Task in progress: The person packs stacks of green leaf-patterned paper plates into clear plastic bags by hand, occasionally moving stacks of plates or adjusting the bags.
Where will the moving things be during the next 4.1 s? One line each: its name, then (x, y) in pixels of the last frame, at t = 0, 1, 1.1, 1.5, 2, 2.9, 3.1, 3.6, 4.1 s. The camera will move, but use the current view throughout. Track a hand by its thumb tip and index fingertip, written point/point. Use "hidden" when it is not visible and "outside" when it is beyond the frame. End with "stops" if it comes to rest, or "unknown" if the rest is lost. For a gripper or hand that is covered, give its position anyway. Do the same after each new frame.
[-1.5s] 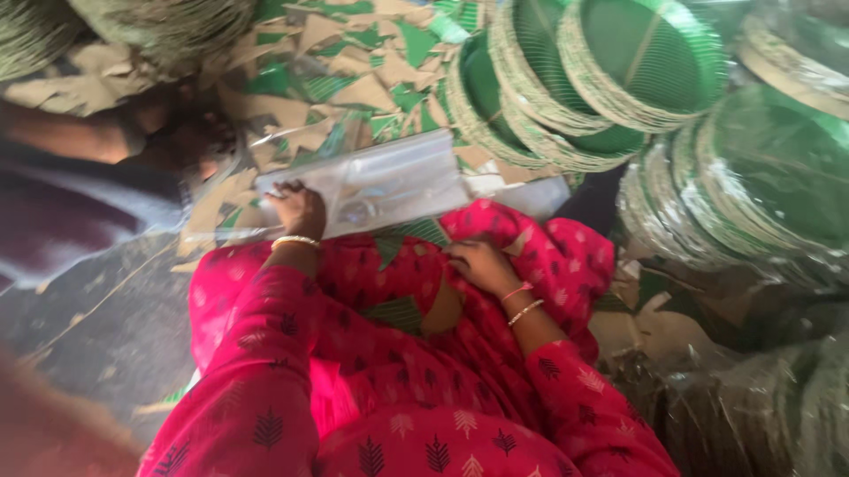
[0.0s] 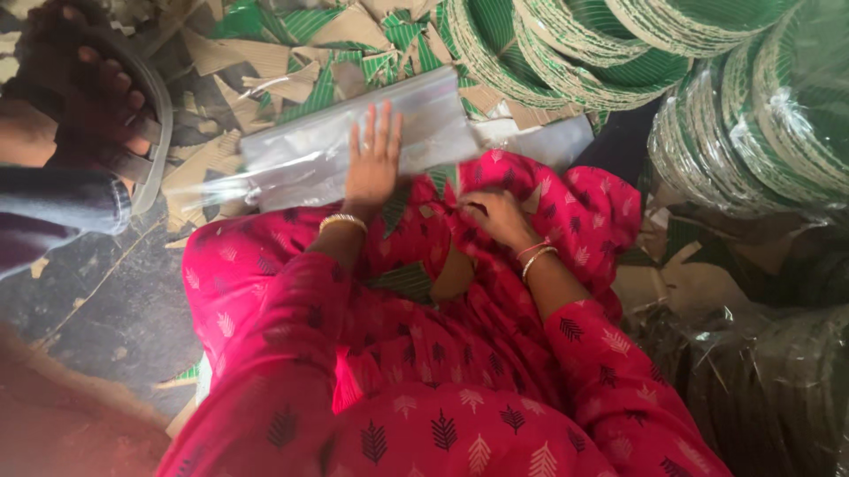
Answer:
clear plastic bag: (312, 172) (448, 185) (450, 191) (449, 207) (464, 184) (564, 177) (534, 133) (460, 177) (436, 196)
clear plastic bag: hidden hidden hidden hidden hidden (349, 150) (349, 144) (364, 121) (396, 120)
left hand: (397, 155)/(397, 113) (404, 242)/(414, 237) (398, 231)/(404, 229) (421, 213)/(424, 195) (359, 155)/(364, 152) (272, 124)/(307, 115) (327, 139)/(284, 106) (372, 129)/(365, 113) (380, 163)/(385, 161)
right hand: (466, 208)/(462, 200) (583, 169)/(534, 160) (557, 182)/(525, 171) (483, 202)/(487, 195) (552, 179)/(542, 188) (514, 150)/(509, 136) (524, 105)/(521, 94) (417, 234)/(413, 242) (410, 291)/(410, 291)

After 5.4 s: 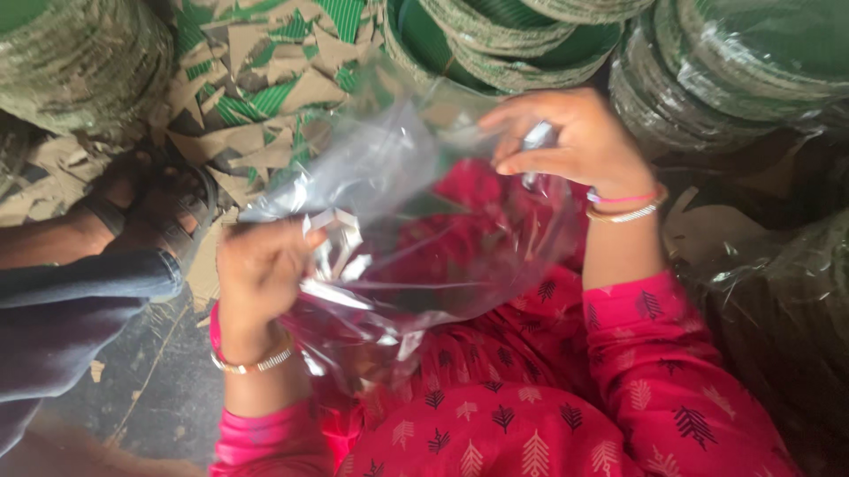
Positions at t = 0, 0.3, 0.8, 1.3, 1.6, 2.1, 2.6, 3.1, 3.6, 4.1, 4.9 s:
clear plastic bag: (424, 245) (460, 154) (455, 105) (481, 232) (467, 240) (419, 228) (469, 250) (498, 309) (474, 271) (479, 224) (441, 220)
left hand: (319, 235)/(330, 232) (265, 62)/(256, 69) (345, 180)/(342, 174) (430, 300)/(441, 221) (405, 248)/(419, 235) (327, 198)/(292, 155) (436, 269)/(411, 246) (489, 275)/(482, 261) (477, 251)/(430, 236) (472, 248)/(468, 236) (458, 243)/(462, 233)
right hand: (501, 172)/(480, 113) (590, 121)/(606, 27) (564, 165)/(565, 136) (427, 262)/(419, 244) (457, 266)/(448, 246) (527, 221)/(521, 212) (489, 254)/(501, 244) (501, 287)/(511, 246) (512, 266)/(524, 243) (491, 247)/(509, 222) (463, 253)/(471, 223)

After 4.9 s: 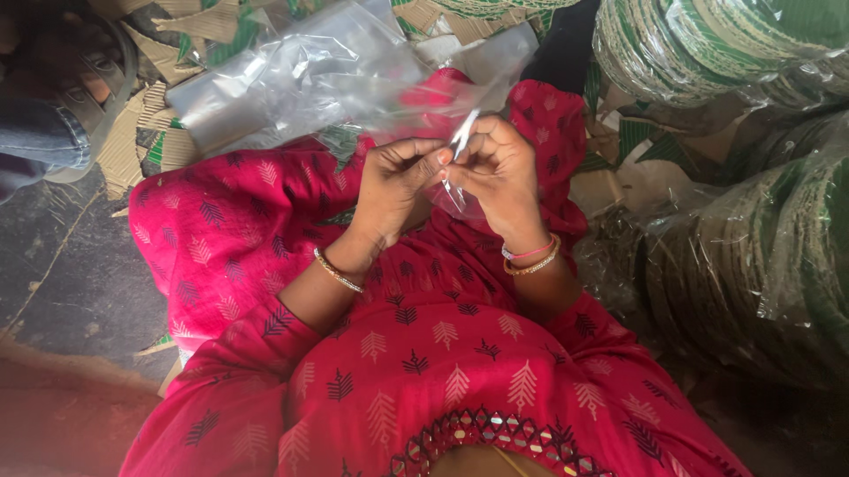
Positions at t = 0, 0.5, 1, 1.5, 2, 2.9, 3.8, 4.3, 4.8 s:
clear plastic bag: (424, 126) (421, 118) (430, 138) (448, 149) (441, 116) (420, 168) (419, 114) (415, 42) outside
stack of green paper plates: hidden hidden hidden hidden hidden hidden hidden (449, 174) (324, 248)
left hand: (439, 156)/(444, 147) (413, 136)/(408, 145) (427, 150)/(438, 157) (364, 130)/(367, 135) (370, 148)/(317, 90) (345, 209)/(387, 189) (356, 153)/(351, 105) (339, 136)/(345, 114) outside
right hand: (443, 167)/(459, 135) (444, 176)/(453, 132) (443, 169)/(457, 155) (501, 145)/(526, 126) (597, 99)/(613, 92) outside unknown

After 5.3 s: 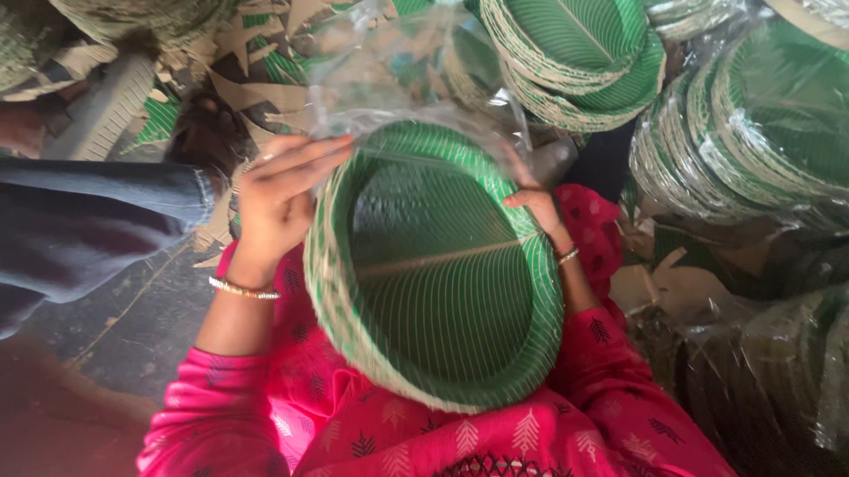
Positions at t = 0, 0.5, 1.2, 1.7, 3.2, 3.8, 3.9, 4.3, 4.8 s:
clear plastic bag: (411, 93) (440, 142) (443, 219) (466, 223) (496, 244) (500, 256) (500, 256) (492, 263) (475, 249)
stack of green paper plates: (435, 265) (446, 261) (434, 252) (473, 224) (488, 255) (495, 251) (494, 255) (486, 259) (470, 244)
left hand: (314, 190)/(354, 155) (355, 208)/(360, 204) (341, 284)/(336, 253) (346, 208)/(354, 201) (463, 282)/(447, 217) (437, 263)/(427, 224) (432, 264)/(434, 227) (432, 266)/(440, 212) (429, 268)/(398, 218)
right hand: (513, 202)/(501, 150) (550, 214)/(558, 159) (539, 374)/(572, 285) (581, 273)/(597, 257) (547, 289)/(607, 228) (566, 259)/(554, 253) (571, 247)/(563, 236) (576, 249)/(585, 248) outside

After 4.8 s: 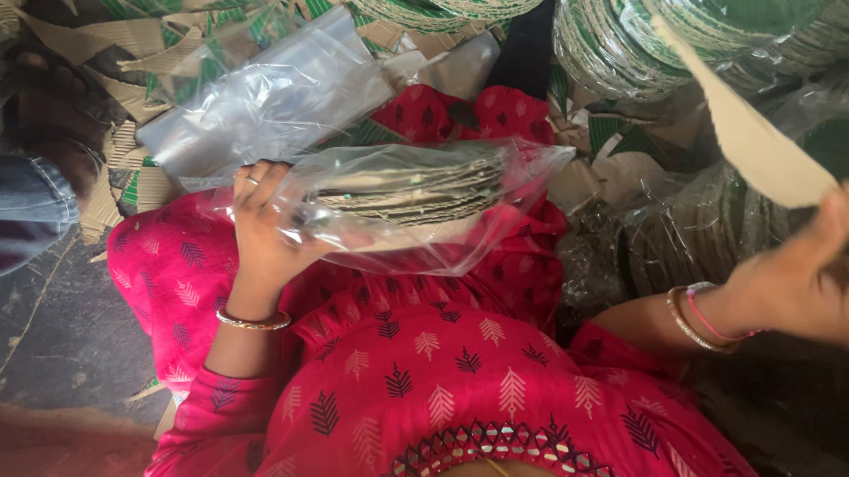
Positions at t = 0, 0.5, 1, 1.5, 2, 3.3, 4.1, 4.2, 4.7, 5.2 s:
clear plastic bag: (405, 205) (391, 195) (357, 219) (401, 214) (388, 178) (428, 249) (429, 242) (411, 221) (356, 162) (365, 186)
stack of green paper plates: (398, 201) (384, 199) (332, 224) (381, 211) (368, 203) (385, 264) (405, 248) (391, 239) (358, 176) (365, 198)
left hand: (357, 237)/(309, 187) (354, 224)/(333, 169) (392, 238)/(381, 165) (376, 224)/(396, 183) (284, 171)/(313, 165) (428, 311)/(423, 241) (385, 247)/(397, 202) (354, 231)/(363, 198) (219, 184)/(237, 186) (261, 175)/(258, 127)
right hand: (820, 185)/(814, 197) (407, 243)/(416, 149) (392, 244)/(383, 250) (465, 228)/(487, 174) (562, 195)/(576, 178) (427, 236)/(431, 223) (404, 364)/(416, 351) (514, 294)/(542, 273) (461, 205)/(481, 81) (471, 147)/(462, 148)

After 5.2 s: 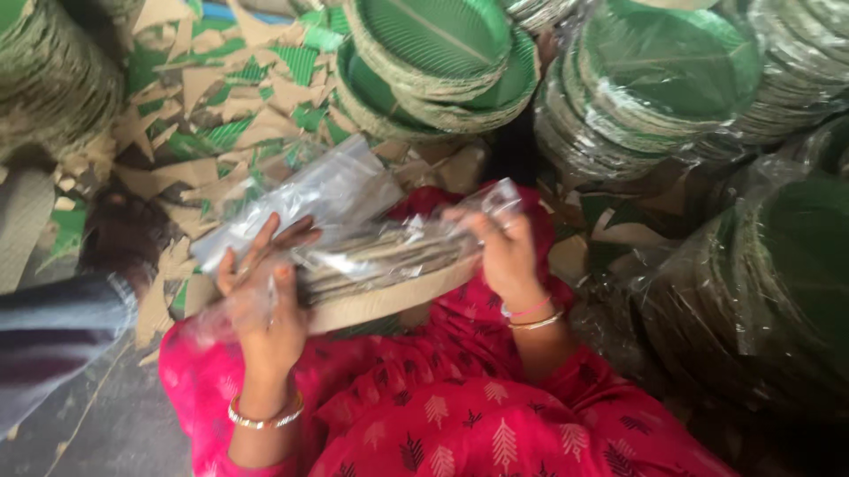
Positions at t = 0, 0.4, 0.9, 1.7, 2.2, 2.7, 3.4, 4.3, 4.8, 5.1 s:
clear plastic bag: (378, 265) (396, 275) (401, 317) (426, 303) (415, 307) (322, 360) (446, 305) (416, 281) (413, 273) (431, 279)
stack of green paper plates: (378, 276) (398, 285) (404, 325) (427, 314) (423, 317) (325, 362) (399, 317) (411, 295) (414, 282) (429, 292)
left hand: (293, 265)/(290, 228) (247, 289)/(296, 273) (252, 279)/(279, 301) (308, 275)/(329, 297) (346, 268)/(382, 273) (456, 365)/(485, 312) (412, 333)/(426, 304) (357, 297)/(364, 288) (349, 275)/(368, 260) (366, 308)/(386, 271)
right hand: (469, 223)/(461, 225) (546, 226)/(534, 219) (535, 320)/(514, 312) (553, 264)/(553, 258) (495, 285)/(491, 266) (446, 326)/(438, 309) unknown

